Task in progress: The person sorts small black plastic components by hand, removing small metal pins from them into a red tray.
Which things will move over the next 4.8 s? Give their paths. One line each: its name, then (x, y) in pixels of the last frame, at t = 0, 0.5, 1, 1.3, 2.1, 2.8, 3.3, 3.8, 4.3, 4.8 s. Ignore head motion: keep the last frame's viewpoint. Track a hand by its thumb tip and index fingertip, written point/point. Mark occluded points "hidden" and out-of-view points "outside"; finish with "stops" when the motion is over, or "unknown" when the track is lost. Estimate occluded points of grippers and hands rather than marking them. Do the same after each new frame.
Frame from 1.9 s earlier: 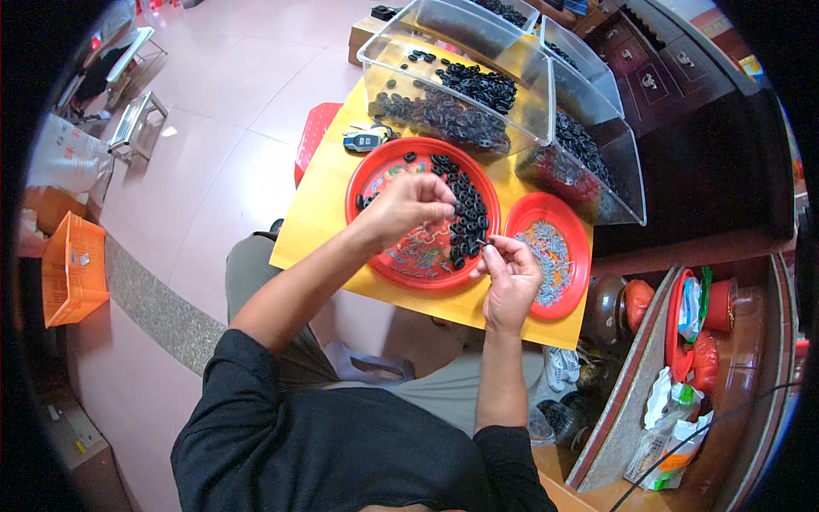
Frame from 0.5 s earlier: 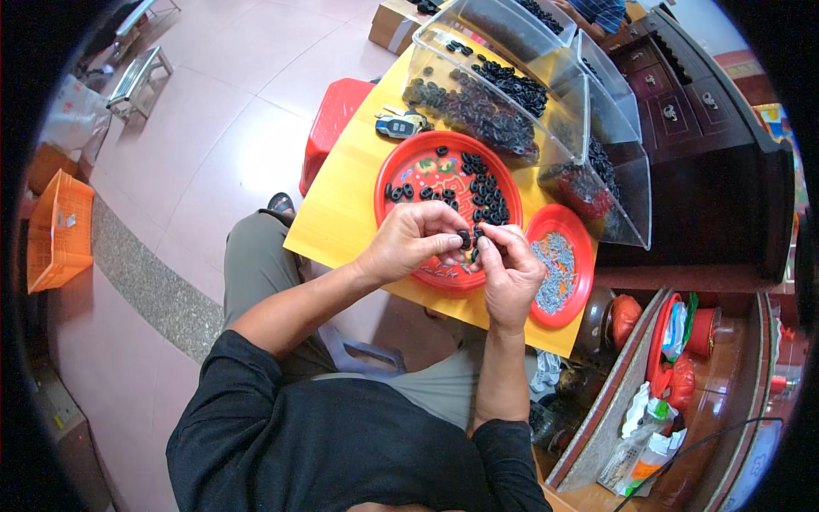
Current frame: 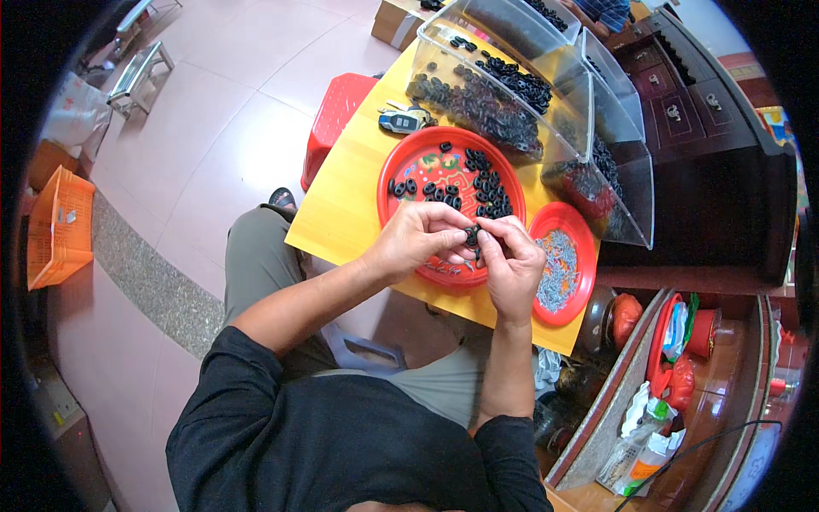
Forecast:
small black oval plastic component: (472, 236) (467, 233) (473, 230) (469, 233) (572, 205) hidden hidden hidden hidden hidden
left hand: (463, 233)/(471, 229) (460, 229)/(464, 226) (465, 229)/(467, 223) (463, 230)/(464, 226) (454, 205)/(461, 192) (398, 151)/(404, 152) (403, 152)/(407, 153) (443, 189)/(441, 178) (443, 189)/(433, 185) (456, 214)/(452, 223)
right hand: (484, 235)/(481, 223) (475, 236)/(476, 219) (468, 244)/(481, 217) (465, 243)/(475, 220) (565, 210)/(577, 196) (478, 179)/(479, 160) (474, 158)/(475, 151) (465, 185)/(461, 185) (479, 214)/(478, 211) (468, 225)/(472, 218)

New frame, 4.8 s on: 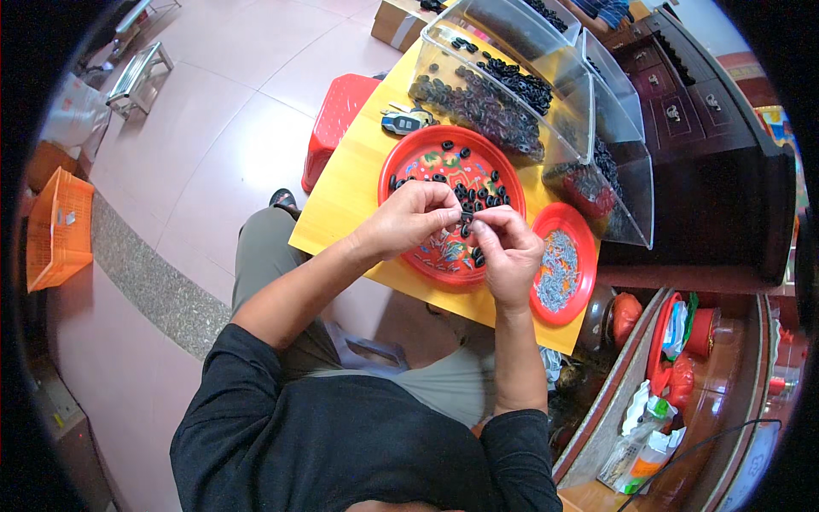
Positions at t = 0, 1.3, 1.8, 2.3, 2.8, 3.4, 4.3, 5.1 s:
left hand: (460, 214)/(456, 223) (461, 222)/(458, 214) (480, 226)/(479, 228) (482, 231)/(478, 234) (479, 232)/(471, 232) (482, 231)/(485, 229) (426, 192)/(427, 184) (425, 200)/(427, 185)
right hand: (472, 226)/(476, 219) (499, 247)/(498, 249) (494, 231)/(494, 231) (492, 236)/(492, 238) (487, 237)/(490, 242) (495, 234)/(495, 236) (516, 239)/(514, 243) (506, 249)/(505, 252)

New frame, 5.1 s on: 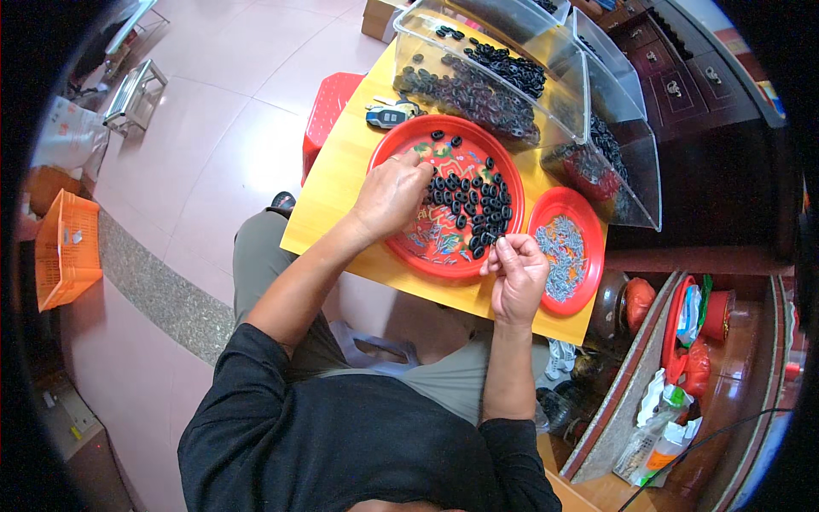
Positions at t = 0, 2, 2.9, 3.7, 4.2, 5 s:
left hand: (418, 193)/(418, 178) (463, 219)/(473, 199) (464, 212)/(465, 196) (462, 222)/(457, 211) (468, 219)/(467, 225) (464, 221)/(458, 229)
right hand: (503, 239)/(502, 242) (490, 217)/(488, 210) (466, 230)/(478, 211) (460, 230)/(467, 219) (465, 237)/(481, 217) (461, 237)/(473, 219)

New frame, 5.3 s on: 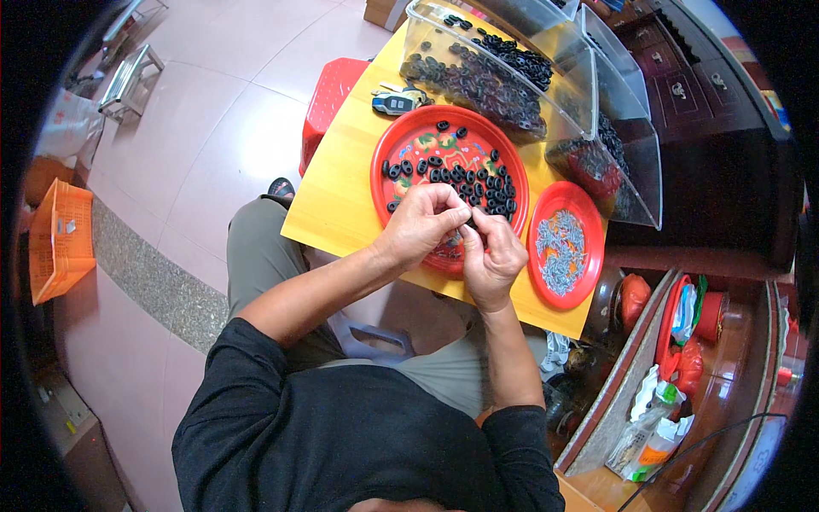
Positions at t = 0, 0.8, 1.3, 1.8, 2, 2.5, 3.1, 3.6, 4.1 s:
left hand: (467, 212)/(462, 219) (454, 183)/(456, 183) (361, 110)/(367, 110) (352, 110)/(356, 112) (355, 112)/(359, 114) (359, 121)/(362, 126) (366, 130)/(371, 131) (371, 133)/(375, 135) (374, 131)/(379, 135)
right hand: (463, 226)/(475, 210) (653, 164)/(673, 153) (551, 242)/(568, 222) (543, 233)/(561, 216) (516, 220)/(530, 200) (560, 58)/(556, 57) (509, 130)/(495, 104) (505, 119)/(496, 107) (568, 64)/(567, 52)

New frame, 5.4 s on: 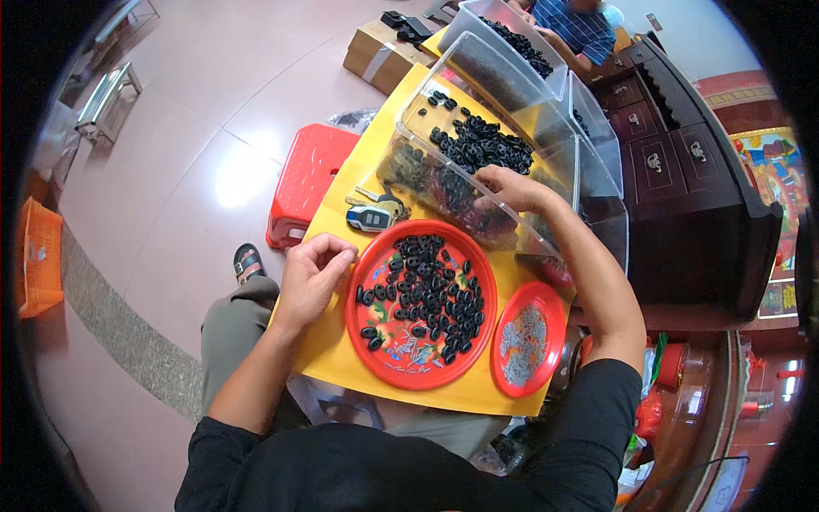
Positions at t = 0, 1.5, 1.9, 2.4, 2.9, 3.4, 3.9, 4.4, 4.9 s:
left hand: (349, 252)/(352, 257) (359, 239)/(361, 242) (358, 236)/(359, 241) (367, 269)/(366, 265) (403, 319)/(397, 316) (385, 304)/(381, 302) (385, 311)/(388, 305) (416, 331)/(411, 326) (439, 332)/(431, 331)
right hand: (477, 208)/(475, 189) (440, 277)/(442, 275) (475, 297)/(470, 281) (463, 370)/(459, 362) (456, 348)/(454, 341) (465, 353)/(466, 345) (467, 355)/(468, 349) (453, 349)/(459, 338) (455, 345)/(459, 337)

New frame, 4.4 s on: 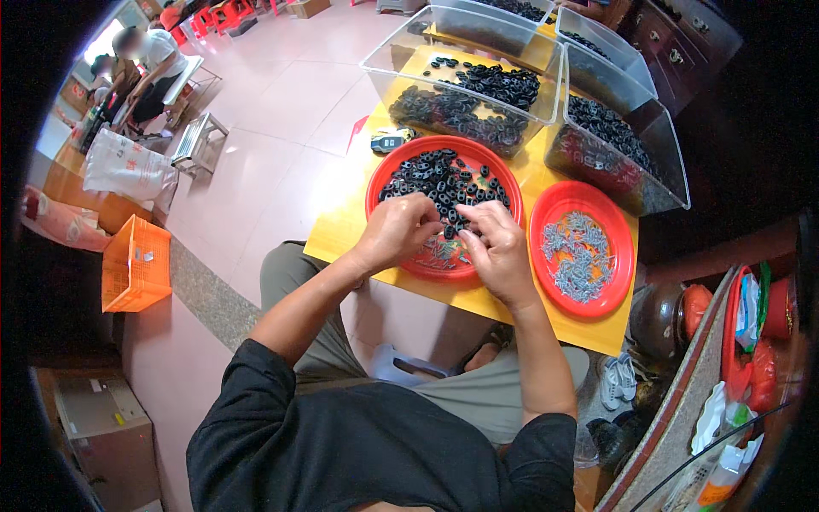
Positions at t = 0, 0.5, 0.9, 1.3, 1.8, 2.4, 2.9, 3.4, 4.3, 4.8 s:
small metal pins: hidden hidden hidden hidden (461, 223) (453, 226) (457, 221) (502, 208) (501, 209) (486, 214)
left hand: (434, 225)/(429, 221) (448, 216)/(444, 221) (417, 219)/(412, 219) (417, 206)/(414, 204) (454, 224)/(453, 229) (452, 224)/(446, 225) (450, 219)/(449, 229) (443, 207)/(443, 205) (462, 213)/(458, 207) (462, 217)/(462, 219)
right hand: (466, 233)/(465, 217) (466, 229)/(467, 218) (483, 212)/(485, 209) (477, 213)/(476, 213) (466, 219)/(465, 221) (458, 224)/(459, 228) (461, 220)/(460, 221) (507, 200)/(504, 207) (503, 204)/(500, 210) (495, 209)/(491, 215)

